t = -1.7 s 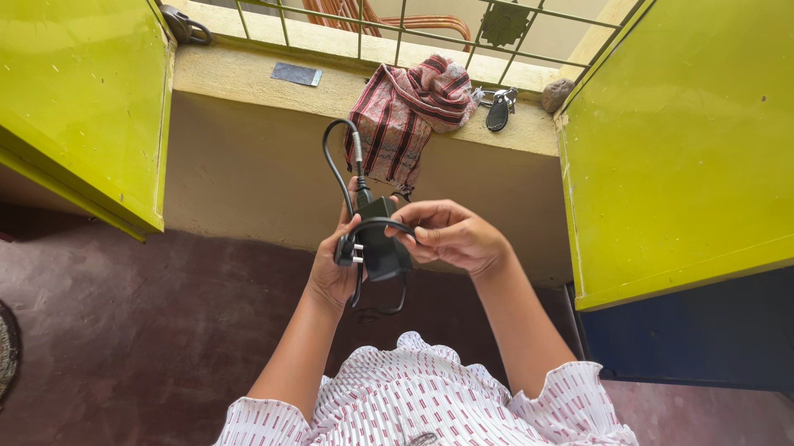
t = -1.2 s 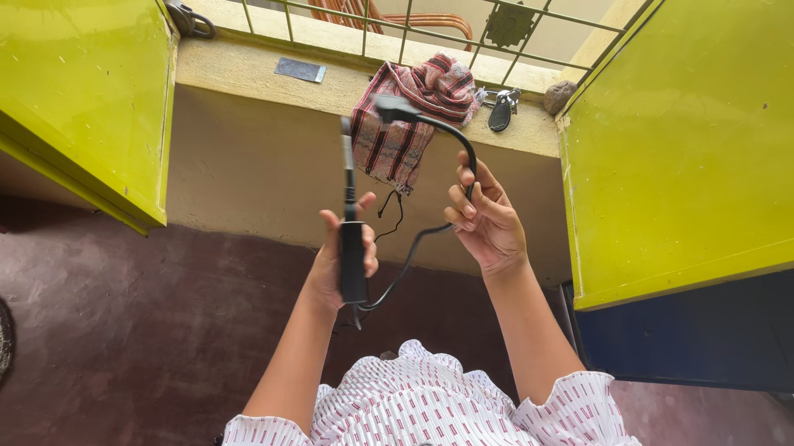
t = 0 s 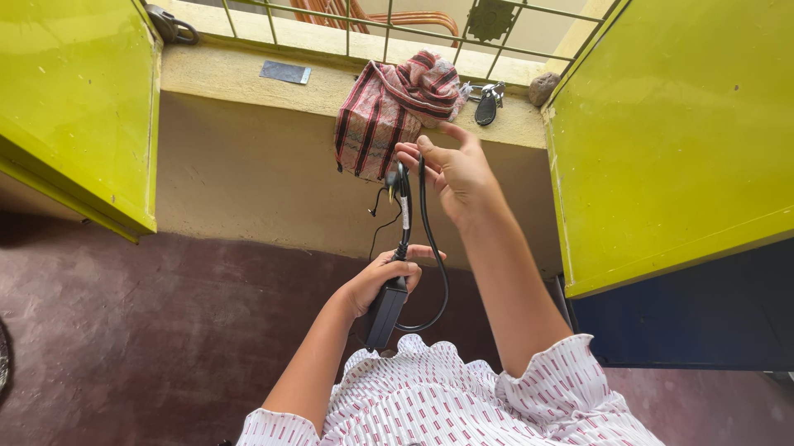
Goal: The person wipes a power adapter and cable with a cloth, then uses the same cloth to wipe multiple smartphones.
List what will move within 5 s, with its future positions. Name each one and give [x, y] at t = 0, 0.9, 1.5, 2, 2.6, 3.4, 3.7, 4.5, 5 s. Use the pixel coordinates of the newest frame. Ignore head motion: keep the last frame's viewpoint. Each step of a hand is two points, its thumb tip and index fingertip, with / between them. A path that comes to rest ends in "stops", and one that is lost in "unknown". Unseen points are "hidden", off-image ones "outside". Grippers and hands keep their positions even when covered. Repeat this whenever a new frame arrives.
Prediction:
black power adapter with cable: [387, 307] [364, 301] [368, 299] [371, 308] [379, 312] [328, 269] [306, 251] [340, 288] [354, 304]
left hand: [413, 269]/[438, 253] [394, 260]/[392, 256] [390, 245]/[392, 207] [389, 274]/[410, 247] [402, 280]/[415, 235] [293, 203]/[308, 192] [241, 195]/[265, 190] [325, 235]/[345, 237] [356, 243]/[366, 222]
right hand: [419, 137]/[429, 126] [401, 133]/[387, 159] [360, 140]/[369, 154] [345, 150]/[357, 159] [352, 145]/[373, 151] [401, 184]/[395, 193] [387, 264]/[389, 280] [380, 245]/[368, 239] [378, 261]/[367, 253]

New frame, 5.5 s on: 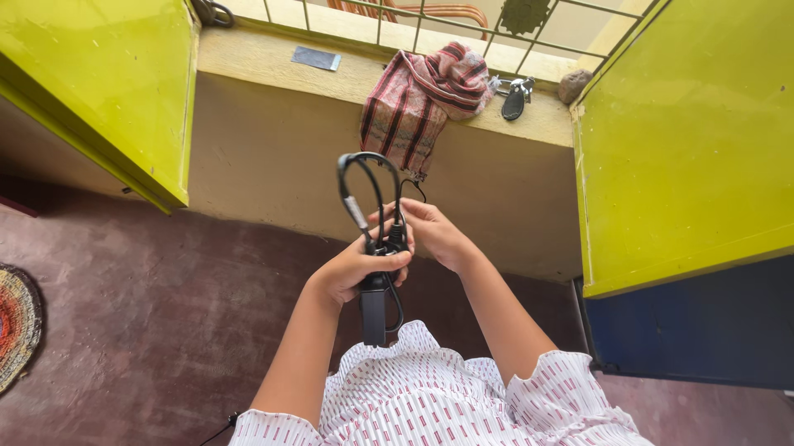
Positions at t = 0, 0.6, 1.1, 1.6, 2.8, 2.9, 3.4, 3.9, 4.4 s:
black power adapter with cable: [373, 305] [378, 308] [388, 313] [396, 308] [382, 294] [382, 293] [372, 274] [365, 285] [393, 297]
left hand: [409, 259]/[407, 245] [408, 273]/[421, 226] [425, 267]/[426, 234] [406, 252]/[422, 244] [421, 247]/[410, 207] [426, 237]/[408, 196] [406, 212]/[392, 183] [400, 236]/[399, 213] [436, 262]/[424, 245]
right hand: [398, 214]/[386, 215] [404, 192]/[402, 201] [411, 176]/[411, 195] [416, 171]/[413, 188] [400, 215]/[391, 203] [396, 211]/[389, 199] [371, 159]/[375, 144] [390, 198]/[360, 145] [394, 108]/[401, 102]

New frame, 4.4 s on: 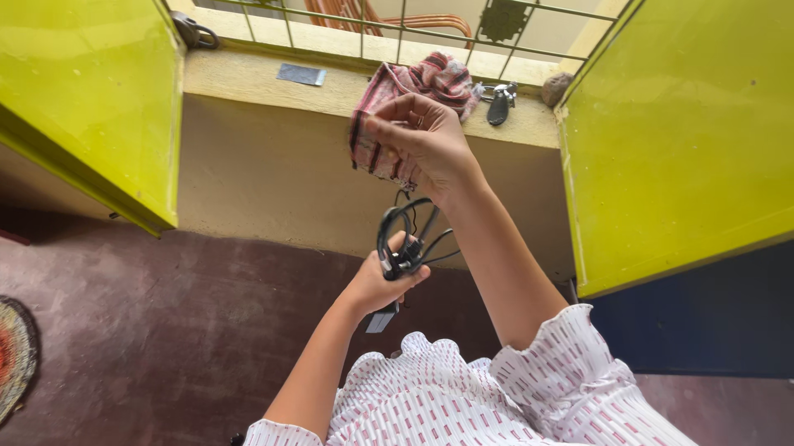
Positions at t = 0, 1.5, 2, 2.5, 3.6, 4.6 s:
black power adapter with cable: [386, 310] [326, 319] [382, 327] [386, 327] [375, 318] [353, 319]
left hand: [428, 272]/[416, 255] [306, 272]/[310, 270] [362, 258]/[373, 283] [352, 248]/[375, 259] [358, 226]/[387, 246] [366, 252]/[376, 251]
right hand: [375, 123]/[381, 117] [437, 234]/[429, 226] [368, 255]/[356, 235] [364, 274]/[352, 245] [366, 249]/[365, 220] [378, 243]/[378, 239]

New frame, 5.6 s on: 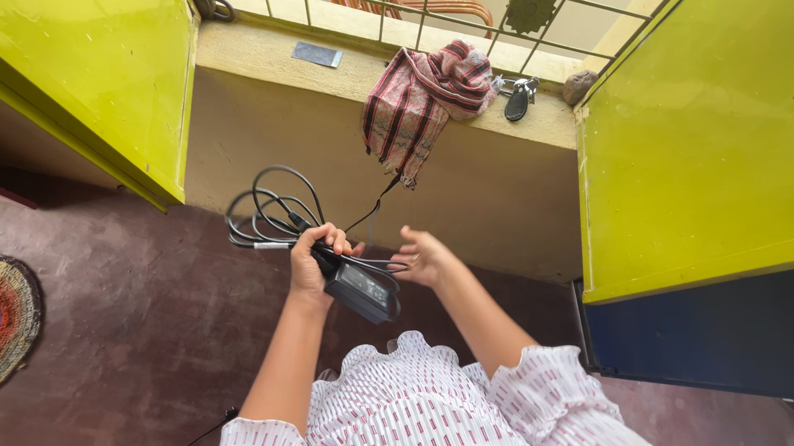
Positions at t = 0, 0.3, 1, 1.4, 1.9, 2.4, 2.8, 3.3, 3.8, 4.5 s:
black power adapter with cable: [357, 287] [352, 303] [372, 312] [352, 313] [383, 280] [403, 253] [386, 253] [381, 264] [405, 244] [385, 244]
pink striped cloth: [422, 99] [422, 99] [406, 115] [425, 98] [413, 113] [431, 113] [441, 109] [435, 103] [429, 104] [436, 109]
left hand: [324, 228]/[325, 244] [322, 246]/[324, 258] [361, 243]/[358, 258] [340, 245]/[339, 264] [364, 214]/[366, 191] [375, 195]/[391, 191] [366, 200]/[375, 189] [387, 208]/[393, 196] [368, 193]/[374, 198] [354, 199]/[354, 204]
right hand: [405, 229]/[399, 245] [393, 244]/[382, 241] [402, 190]/[401, 195] [425, 106]/[421, 114] [393, 168]/[384, 176] [410, 157]/[401, 156] [427, 145]/[422, 142] [410, 147]/[403, 140] [410, 165]/[395, 156] [424, 174]/[416, 163]

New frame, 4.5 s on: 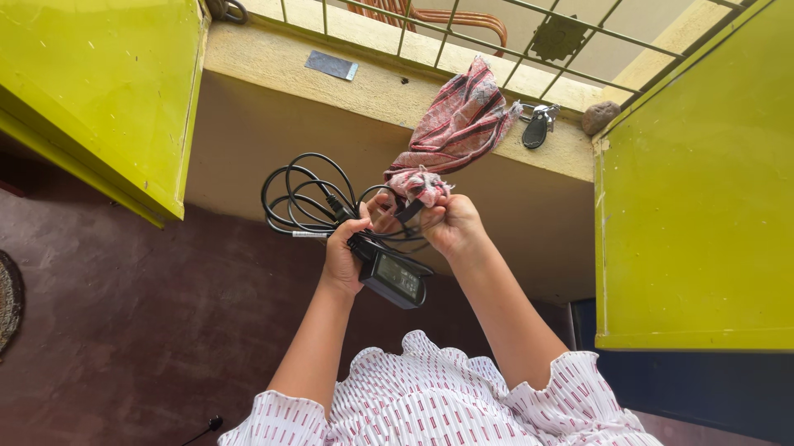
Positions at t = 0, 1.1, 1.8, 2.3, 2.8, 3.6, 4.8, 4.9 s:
black power adapter with cable: [391, 275] [342, 315] [299, 324] [334, 313] [359, 306] [373, 316] [350, 340] [343, 345]
pink striped cloth: [453, 136] [449, 137] [527, 73] [492, 120] stops
left hand: [362, 225]/[361, 230] [354, 256]/[369, 253] [297, 257]/[314, 260] [324, 247]/[336, 248] [337, 230]/[343, 234] [357, 232]/[368, 228] [387, 267]/[378, 275] [384, 269]/[375, 280]
right hand: [433, 198]/[425, 186] [489, 139]/[493, 143] outside [347, 260]/[347, 234] [372, 253]/[357, 237] [383, 227]/[372, 222] [414, 209]/[408, 208] [422, 210]/[413, 215]

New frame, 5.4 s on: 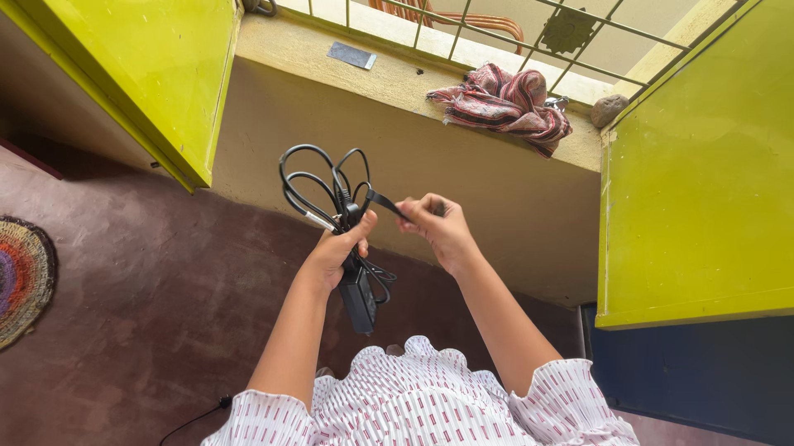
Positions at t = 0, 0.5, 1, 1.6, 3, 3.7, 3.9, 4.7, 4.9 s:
black power adapter with cable: [357, 295] [370, 295] [380, 293] [381, 288] [348, 258] [373, 287] [380, 281] [379, 233] [374, 227]
left hand: [370, 215]/[366, 226] [376, 211]/[380, 229] [363, 202]/[379, 215] [383, 201]/[389, 207] [307, 198]/[317, 216] [338, 208]/[337, 230] [344, 203]/[350, 222] [317, 182]/[334, 193] [323, 175]/[354, 184]
right hand: [412, 203]/[412, 214] [391, 208]/[388, 196] [380, 229]/[391, 223] [378, 224]/[374, 207] [413, 208]/[404, 202] [430, 174]/[422, 180] [439, 168]/[429, 174] [343, 252]/[336, 254] [347, 251]/[340, 251]

